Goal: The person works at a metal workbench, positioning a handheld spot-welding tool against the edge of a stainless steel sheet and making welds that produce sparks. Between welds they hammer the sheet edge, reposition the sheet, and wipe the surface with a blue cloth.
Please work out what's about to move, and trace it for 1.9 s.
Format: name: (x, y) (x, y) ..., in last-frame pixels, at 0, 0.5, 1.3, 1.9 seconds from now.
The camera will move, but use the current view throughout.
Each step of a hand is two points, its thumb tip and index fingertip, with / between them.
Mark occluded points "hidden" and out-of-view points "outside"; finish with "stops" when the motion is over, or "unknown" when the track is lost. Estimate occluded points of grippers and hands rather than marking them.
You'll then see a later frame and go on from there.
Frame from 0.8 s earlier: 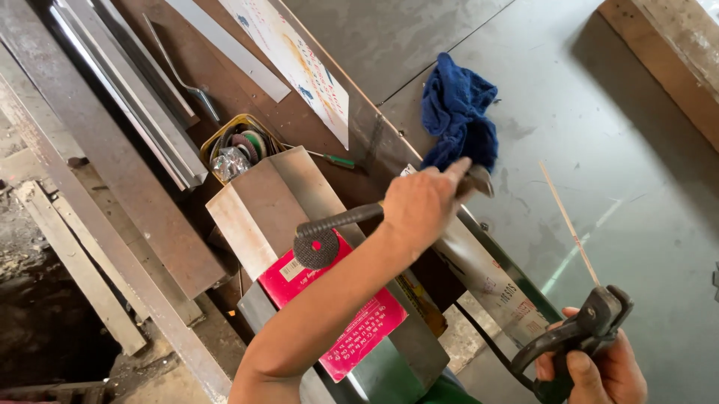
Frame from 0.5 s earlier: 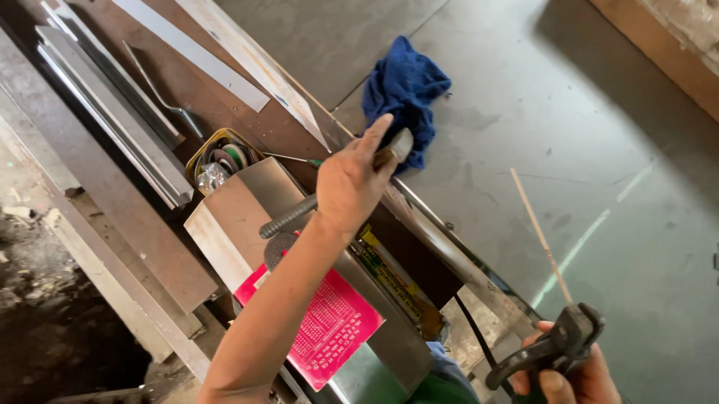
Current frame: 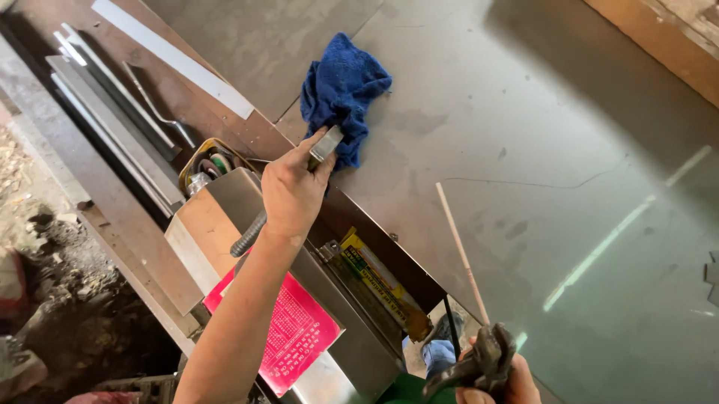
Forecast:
hammer with ribbed metal handle: (283, 200) (288, 212) (257, 177) (258, 176)
blue cloth: (342, 95) (326, 102) (308, 88) (297, 84)
black welding electrode holder with rod: (485, 362) (497, 340) (533, 337) (535, 371)
left hand: (333, 156)/(324, 128) (334, 169)/(325, 146) (299, 129)/(289, 125) (304, 132)/(292, 122)
right hand: (487, 378)/(487, 342) (483, 361)/(500, 326) (512, 362)/(519, 321) (510, 392)/(530, 357)

